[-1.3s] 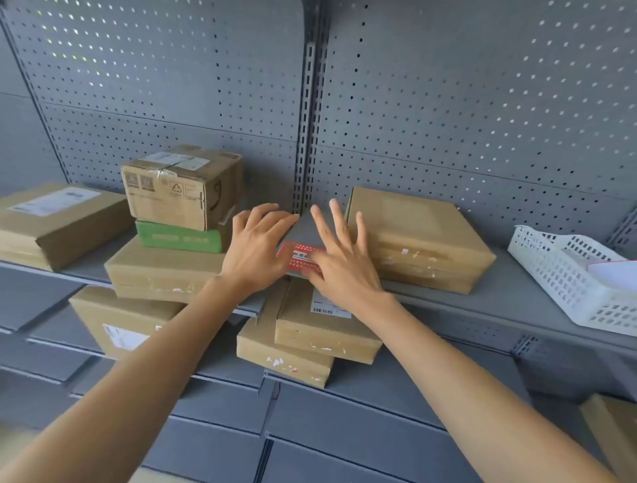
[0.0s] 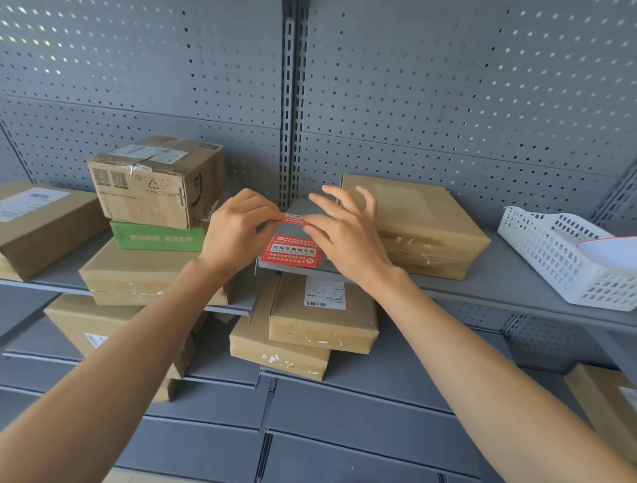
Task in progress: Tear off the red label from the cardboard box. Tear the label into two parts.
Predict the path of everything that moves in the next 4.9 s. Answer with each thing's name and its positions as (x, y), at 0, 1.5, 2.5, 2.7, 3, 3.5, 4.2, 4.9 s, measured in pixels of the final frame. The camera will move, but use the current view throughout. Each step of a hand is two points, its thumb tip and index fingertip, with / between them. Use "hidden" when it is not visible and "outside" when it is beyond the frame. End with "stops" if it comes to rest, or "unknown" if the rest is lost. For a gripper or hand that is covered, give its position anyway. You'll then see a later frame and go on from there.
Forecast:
red and white printed label: (294, 219) (458, 140) (445, 150) (467, 152) (482, 142) (473, 139) (433, 168) (387, 150)
left hand: (278, 220)/(273, 214) (425, 145)/(428, 160) (409, 151)/(407, 156) (422, 145)/(423, 149) (456, 164)/(462, 165) (443, 160)/(451, 166) (420, 161)/(424, 173) (350, 149)/(360, 159)
right hand: (310, 225)/(310, 221) (499, 168)/(483, 172) (483, 177)/(472, 180) (486, 172)/(482, 171) (472, 163)/(468, 169) (459, 161)/(451, 170) (457, 177)/(453, 179) (476, 183)/(473, 183)

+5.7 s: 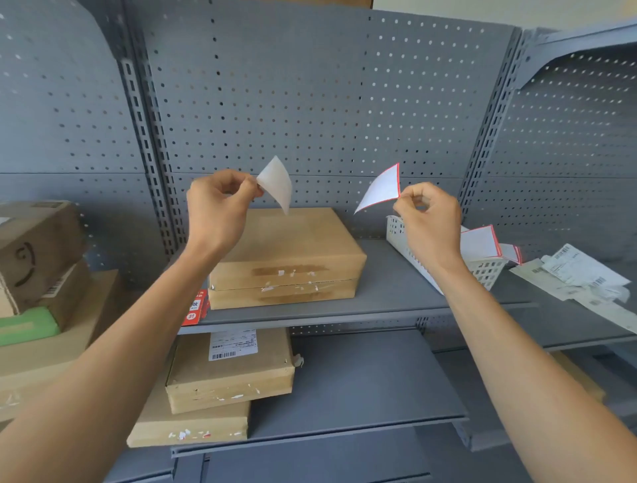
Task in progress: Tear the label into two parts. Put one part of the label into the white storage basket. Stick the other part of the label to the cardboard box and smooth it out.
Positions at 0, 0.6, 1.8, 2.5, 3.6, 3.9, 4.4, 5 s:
red and white printed label: (276, 183) (386, 195) (335, 204) (228, 192) (281, 227) (290, 268) (293, 294) (291, 286)
white backing paper with red border: (381, 189) (479, 222) (466, 243) stops
left hand: (248, 182)/(261, 190) (360, 194)/(372, 203) (314, 203)/(322, 216) (239, 209)/(241, 214) (246, 219)/(252, 225) (258, 263)/(261, 270) (263, 291)/(262, 294) (262, 278)/(261, 289)
right hand: (400, 204)/(398, 204) (501, 231)/(491, 234) (359, 195)/(357, 205) (259, 192)/(255, 205) (312, 221)/(309, 234) (319, 264)/(316, 273) (319, 288)/(320, 291) (314, 280)/(319, 291)

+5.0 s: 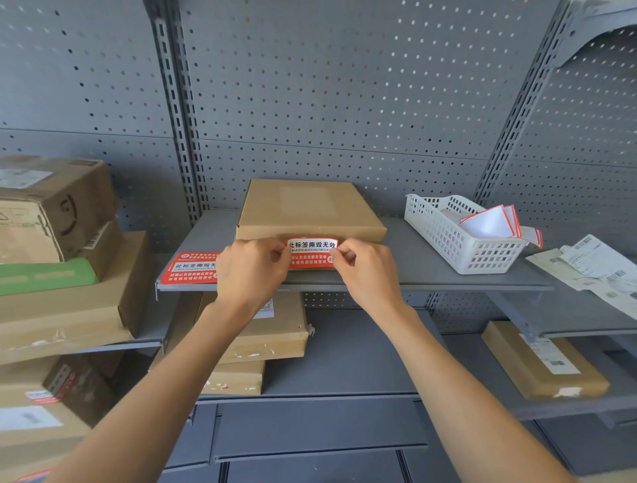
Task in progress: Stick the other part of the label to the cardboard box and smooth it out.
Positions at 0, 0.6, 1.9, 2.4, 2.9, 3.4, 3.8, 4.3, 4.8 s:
red and white printed label: (312, 253) (310, 252) (301, 250) (312, 219) (314, 213) (313, 215) (313, 213) (317, 213) (321, 213)
flat brown cardboard box: (310, 219) (310, 219) (310, 219) (312, 200) (314, 199) (313, 202) (313, 200) (316, 201) (320, 201)
left hand: (285, 243)/(284, 254) (280, 243)/(271, 264) (288, 229)/(272, 213) (298, 192)/(282, 182) (306, 189)/(286, 183) (283, 184)/(286, 179) (307, 202)/(285, 167) (296, 211)/(294, 167) (312, 226)/(302, 174)
right hand: (333, 248)/(338, 259) (330, 248)/(335, 261) (318, 233)/(347, 208) (322, 192)/(339, 186) (320, 189)/(340, 186) (349, 189)/(339, 179) (319, 202)/(344, 177) (336, 208)/(343, 174) (320, 223)/(351, 172)

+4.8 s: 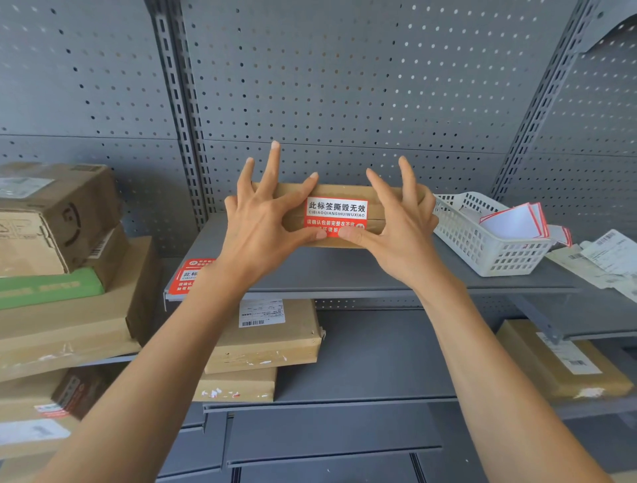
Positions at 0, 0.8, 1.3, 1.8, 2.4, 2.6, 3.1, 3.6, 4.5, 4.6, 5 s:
red and white printed label: (335, 217) (334, 216) (332, 220) (329, 222) (330, 230) (329, 227) (326, 226) (322, 222) (324, 239) (324, 245) (323, 257)
flat brown cardboard box: (334, 204) (334, 204) (332, 205) (330, 206) (330, 209) (330, 207) (327, 208) (322, 204) (324, 213) (322, 216) (320, 222)
left hand: (327, 231)/(314, 176) (308, 226)/(311, 169) (315, 234)/(310, 173) (295, 228)/(309, 178) (303, 201)/(310, 187) (288, 202)/(305, 185) (313, 228)/(304, 183) (305, 230)/(296, 186) (266, 242)/(294, 207) (267, 246)/(294, 212) (275, 257)/(294, 226)
right hand: (335, 227)/(366, 173) (344, 224)/(365, 173) (343, 238)/(362, 176) (367, 233)/(362, 181) (355, 204)/(356, 188) (376, 207)/(361, 185) (339, 231)/(353, 184) (337, 235)/(349, 186) (366, 249)/(355, 203) (365, 254)/(353, 210) (362, 264)/(351, 222)

